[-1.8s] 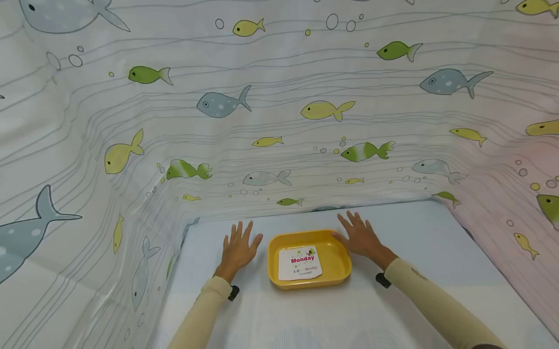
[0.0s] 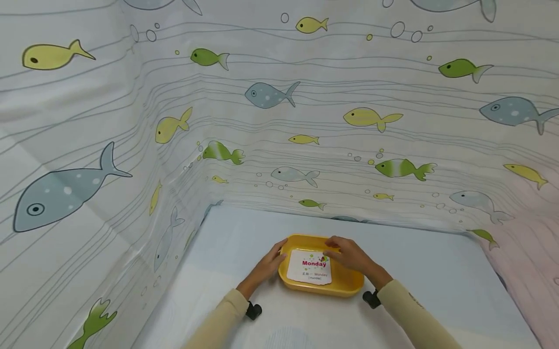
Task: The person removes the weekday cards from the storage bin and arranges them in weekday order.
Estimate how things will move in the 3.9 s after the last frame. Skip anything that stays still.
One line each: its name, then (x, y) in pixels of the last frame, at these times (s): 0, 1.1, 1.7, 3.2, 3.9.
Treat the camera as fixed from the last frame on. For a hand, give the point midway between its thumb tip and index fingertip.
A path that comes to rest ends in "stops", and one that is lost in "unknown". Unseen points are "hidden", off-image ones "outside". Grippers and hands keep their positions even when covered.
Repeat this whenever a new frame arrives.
right hand: (319, 250) (311, 247) (310, 253) (313, 263) (314, 264)

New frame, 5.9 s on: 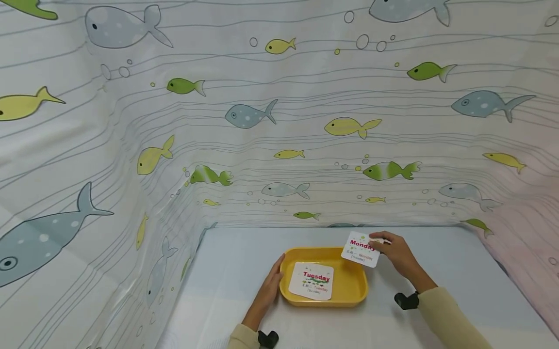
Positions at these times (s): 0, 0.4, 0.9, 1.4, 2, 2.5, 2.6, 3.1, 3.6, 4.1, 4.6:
white Monday card: (362, 249) (380, 252) (382, 252) (387, 261) stops
right hand: (365, 240) (383, 236) (388, 244) (392, 252) (388, 254) (385, 255) (385, 256) (387, 259) (391, 253) (382, 252) (355, 246)

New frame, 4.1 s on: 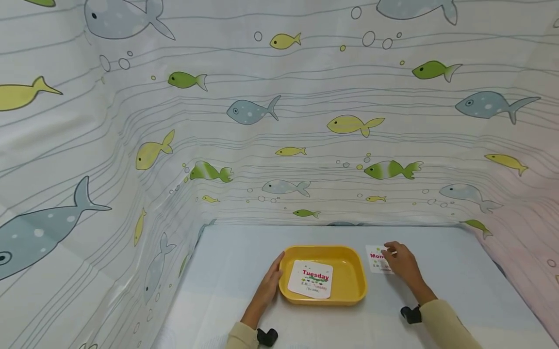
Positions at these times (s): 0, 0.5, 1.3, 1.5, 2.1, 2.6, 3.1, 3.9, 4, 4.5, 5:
right hand: (381, 251) (355, 245) (339, 250) (336, 251) (330, 254) (325, 254) (322, 253) (317, 262) (318, 265) (317, 271) (317, 274)

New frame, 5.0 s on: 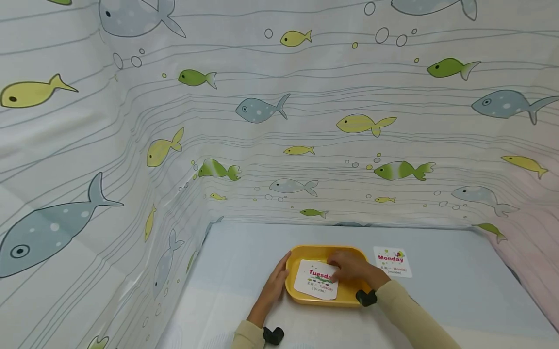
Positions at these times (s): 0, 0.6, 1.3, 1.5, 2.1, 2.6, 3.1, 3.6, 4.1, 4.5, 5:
white Tuesday card: (318, 279) (318, 279) (320, 279) (320, 278) (320, 277) (321, 268) (334, 267) (344, 266) (352, 261) (376, 254) (405, 255)
right hand: (324, 274) (324, 277) (325, 276) (324, 276) (323, 272) (322, 258) (332, 254) (342, 251) (353, 253) (378, 245) (409, 248)

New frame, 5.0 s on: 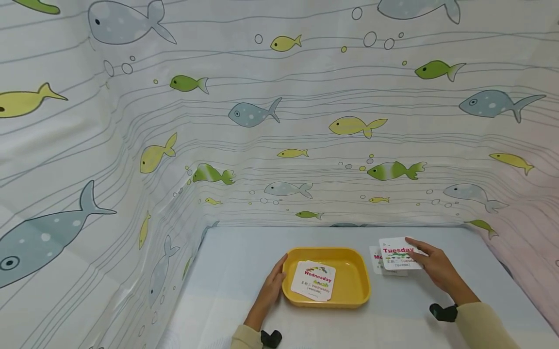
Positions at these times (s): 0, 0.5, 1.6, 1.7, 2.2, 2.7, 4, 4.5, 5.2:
white Tuesday card: (400, 254) (413, 258) (421, 261) stops
right hand: (404, 246) (419, 251) (428, 257) (428, 258) (426, 259) (421, 262) (430, 257) (410, 256) (378, 255)

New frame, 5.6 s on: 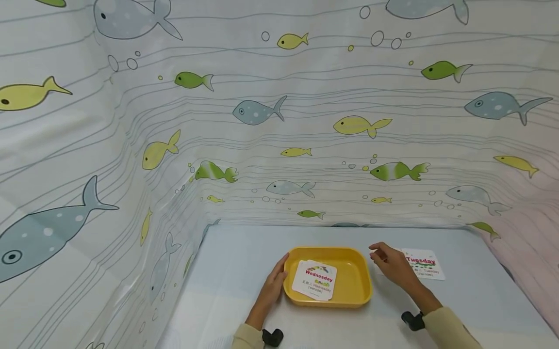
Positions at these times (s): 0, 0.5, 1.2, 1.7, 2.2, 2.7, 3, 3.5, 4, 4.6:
right hand: (366, 254) (354, 255) (340, 258) (334, 257) (327, 258) (326, 260) (326, 259) (325, 257) (324, 258) (323, 266)

